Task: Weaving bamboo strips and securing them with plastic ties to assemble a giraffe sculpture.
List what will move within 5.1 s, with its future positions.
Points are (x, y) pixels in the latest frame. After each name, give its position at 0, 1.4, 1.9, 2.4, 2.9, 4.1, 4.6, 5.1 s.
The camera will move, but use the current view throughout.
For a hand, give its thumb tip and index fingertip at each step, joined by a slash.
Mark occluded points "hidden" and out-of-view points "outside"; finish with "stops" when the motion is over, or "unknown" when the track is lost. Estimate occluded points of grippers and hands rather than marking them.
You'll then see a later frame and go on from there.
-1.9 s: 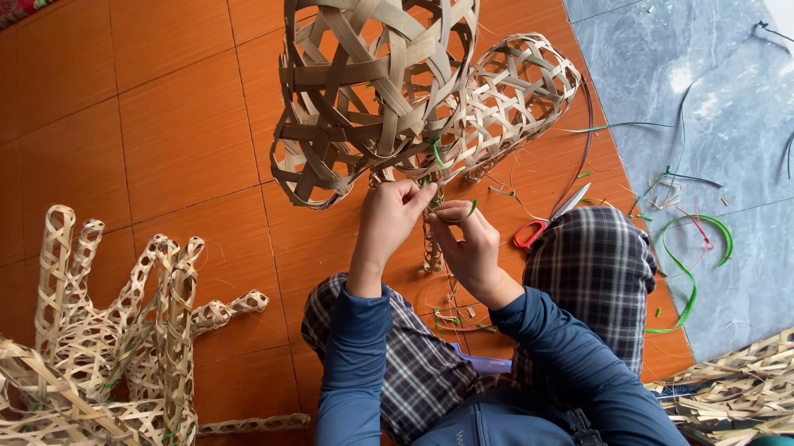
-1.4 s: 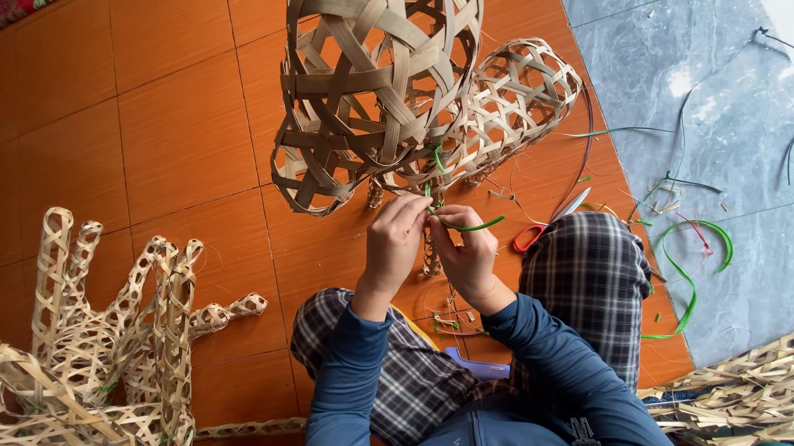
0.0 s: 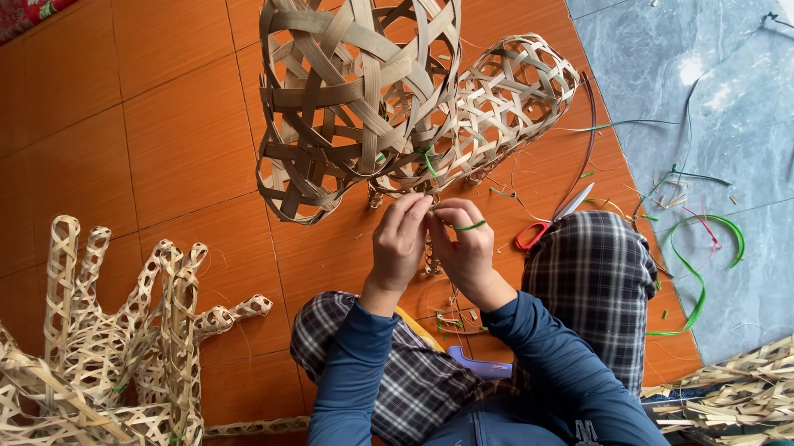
woven bamboo giraffe sculpture: (422, 119) (417, 108) (409, 117) (405, 115) (410, 112) (411, 113) (416, 112) (421, 121)
green plastic tie: (459, 227) (430, 226) (430, 225) (430, 221) (433, 221) (432, 225) (433, 226) (426, 209)
left hand: (423, 207)/(434, 198) (419, 198)/(421, 203) (418, 194)/(422, 204) (418, 191)/(424, 201) (416, 194)/(421, 202) (419, 199)/(423, 205) (422, 198)/(425, 202) (411, 206)/(416, 202)
right hand: (430, 210)/(433, 213) (449, 180)/(436, 166) (437, 186)/(439, 200) (432, 192)/(435, 202) (438, 188)/(425, 188) (445, 172)/(449, 181) (447, 176)/(446, 176) (454, 178)/(457, 182)

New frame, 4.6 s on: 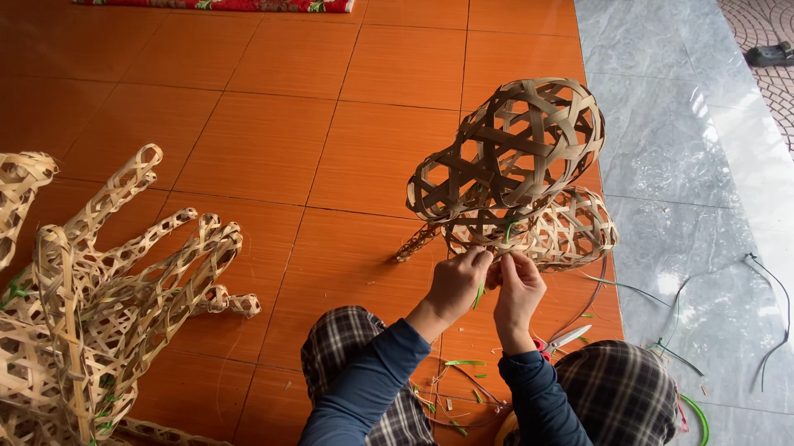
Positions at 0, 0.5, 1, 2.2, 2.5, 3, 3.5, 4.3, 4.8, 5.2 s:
woven bamboo giraffe sculpture: (511, 196) (517, 203) (517, 200) (497, 215) (484, 214) (454, 219) (459, 210) (468, 205) (483, 214) (483, 215)
green plastic tie: (480, 285) (487, 268) (500, 260) (492, 261) (483, 255) (487, 269) (473, 251) (489, 252) (495, 262) (496, 266)
left hand: (485, 259)/(487, 262) (476, 260)/(483, 258) (479, 265)/(479, 262) (501, 268)/(497, 268) (490, 257)/(485, 257) (484, 257)/(482, 266) (473, 241)/(469, 250) (489, 254)/(485, 263) (498, 269)/(496, 278) (494, 264)/(489, 269)
right hand: (509, 253)/(507, 253) (519, 255)/(521, 259) (541, 274)/(538, 271) (505, 259)/(498, 256) (497, 263)/(496, 259) (481, 266)/(476, 245) (480, 254)/(477, 245) (502, 241)/(503, 241) (508, 272)/(515, 271) (508, 276)/(513, 281)

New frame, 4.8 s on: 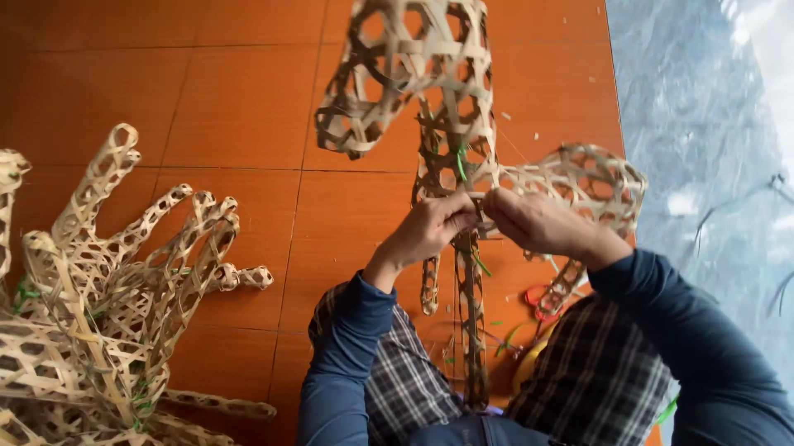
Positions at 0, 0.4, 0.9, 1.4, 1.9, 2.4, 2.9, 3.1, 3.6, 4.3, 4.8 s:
woven bamboo giraffe sculpture: (462, 159) (464, 159) (471, 166) (470, 162) (475, 156) (496, 137) (501, 142) (497, 133) (488, 154) (505, 141) (468, 111)
green plastic tie: (479, 208) (481, 212) hidden hidden hidden (492, 188) (505, 189) (481, 184) (465, 202) (484, 188) (444, 172)
red-handled scissors: (548, 299) (548, 299) (548, 299) (548, 299) (548, 299) (548, 299) (548, 299) (548, 299) (548, 299) (557, 276) (502, 277)
left hand: (480, 216)/(480, 225) (479, 211)/(474, 216) (486, 217)/(486, 213) (484, 212)/(483, 218) (484, 194)/(486, 205) (473, 204)/(464, 206) (505, 223)/(494, 219) (480, 217)/(467, 187) (468, 218)/(450, 184) (449, 169)/(459, 170) (439, 157)/(445, 153)
right hand: (495, 217)/(502, 215) (495, 221)/(501, 226) (492, 208)/(484, 199) (486, 217)/(488, 216) (498, 202)/(493, 197) (523, 177)/(526, 183) (515, 189)/(515, 193) (484, 223)/(482, 221) (483, 302)/(491, 298) (537, 274)/(560, 279) (493, 274)/(488, 279)

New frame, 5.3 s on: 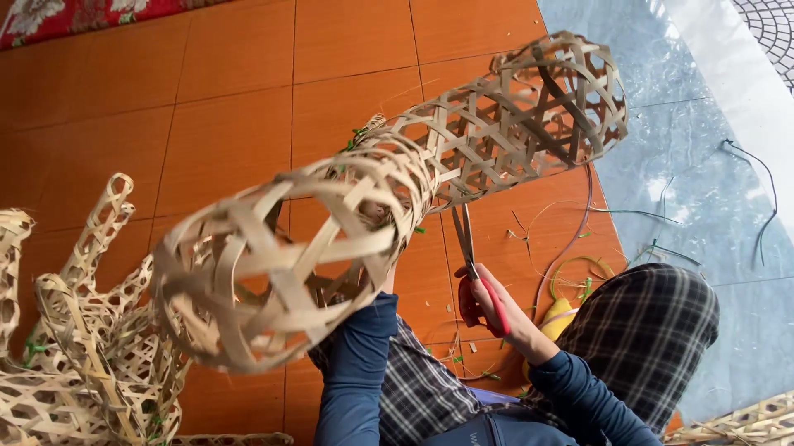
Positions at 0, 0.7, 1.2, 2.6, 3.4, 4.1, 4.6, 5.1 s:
woven bamboo giraffe sculpture: (403, 173) (422, 177) (370, 159) (407, 199) (421, 191) (408, 189) (422, 179) (438, 174)
green plastic tie: hidden hidden (371, 212) (380, 232) (409, 237) (393, 232) (407, 224) (424, 216)
red-handled scissors: (473, 273) (479, 240) (480, 257) (467, 224) (457, 327) stops
left hand: (382, 196)/(395, 205) (366, 214)/(384, 221) (377, 203)/(396, 206) (374, 206)/(389, 210) (381, 219)/(388, 222) (341, 224)/(349, 218) (366, 221)/(376, 217) (428, 249)/(412, 240)
right hand: (475, 277)/(456, 274) (464, 245)/(459, 243) (471, 264)/(468, 253) (483, 230)/(467, 240) (461, 269)/(477, 246) (496, 258)/(503, 245) (493, 262)/(502, 241) (507, 247)/(521, 234)

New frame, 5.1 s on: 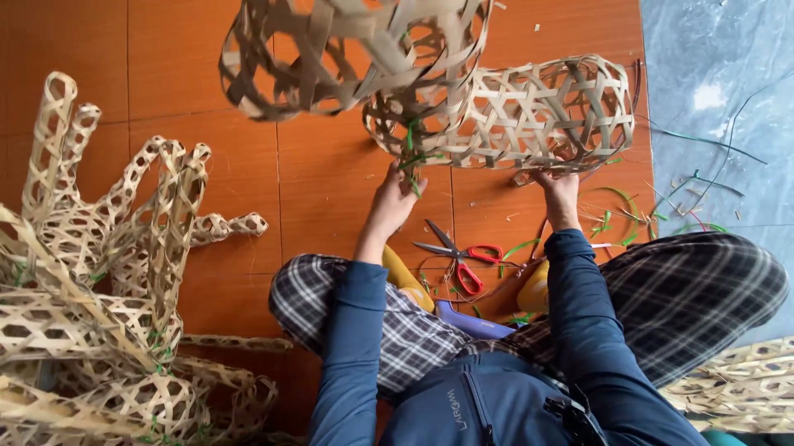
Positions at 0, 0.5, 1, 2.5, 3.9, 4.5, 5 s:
woven bamboo giraffe sculpture: (434, 99) (451, 101) (473, 91) (473, 91) (473, 91) (473, 91) (456, 100)
green plastic tie: (414, 159) (429, 152) (451, 137) (451, 137) (451, 137) (451, 137) (435, 165)
green plastic tie: hidden hidden hidden outside (721, 294) (496, 201) (538, 192)
left hand: (429, 183)/(412, 169) (435, 173)/(417, 168) (426, 186)/(405, 169) (458, 229)/(461, 205) (493, 257)/(506, 230) (443, 213)/(444, 213) (419, 162)/(408, 157)
right hand: (528, 171)/(548, 155) (531, 166)/(553, 150) (528, 247)/(531, 238) (777, 314)/outside (746, 288)/(760, 272) (506, 213)/(501, 206) (524, 195)/(524, 193)

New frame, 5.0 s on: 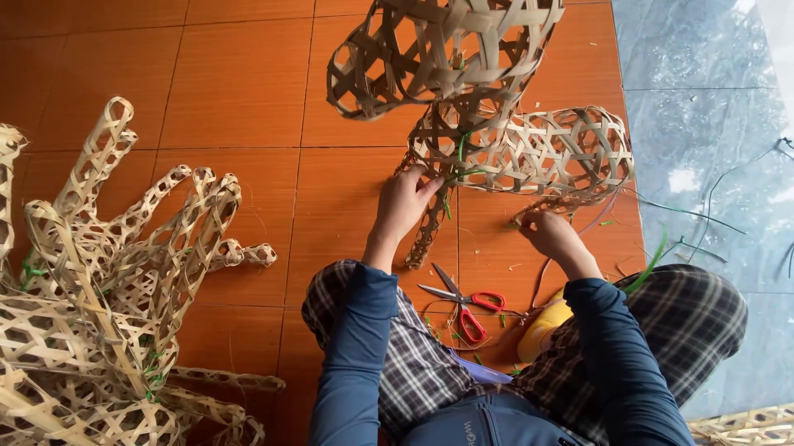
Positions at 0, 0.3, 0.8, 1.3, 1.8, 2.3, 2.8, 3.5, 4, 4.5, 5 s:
woven bamboo giraffe sculpture: (481, 124) (491, 128) (491, 126) (490, 131) (490, 135) (498, 129) (515, 135) (519, 135) (522, 134) (522, 140) (525, 133)
green plastic tie: (459, 175) (475, 186) (481, 186) (481, 189) (489, 179) (497, 175) (511, 189) (508, 194) (513, 190) hidden hidden
green plastic tie: (533, 225) (505, 232) (451, 243) (450, 241) (463, 231) (479, 204) (489, 200) (497, 205) (498, 208) (517, 262) (513, 265)
left hand: (440, 177)/(429, 175) (454, 191)/(449, 193) (465, 186)/(461, 208) (459, 189)/(462, 203) (463, 185)/(461, 198) (470, 184)/(473, 192) (481, 202)/(482, 194) (485, 202)/(486, 194) (491, 206)/(491, 202) (488, 204)/(497, 234) (482, 202)/(490, 211)
right hand: (521, 227)/(521, 226) (513, 215)/(511, 212) (444, 245)/(445, 242) (446, 243)/(452, 241) (475, 239)/(473, 237) (487, 218)/(490, 220) (487, 206)/(497, 214) (502, 210)/(511, 205) (506, 205)/(506, 200) (511, 197)/(517, 189) (514, 192)/(519, 218)

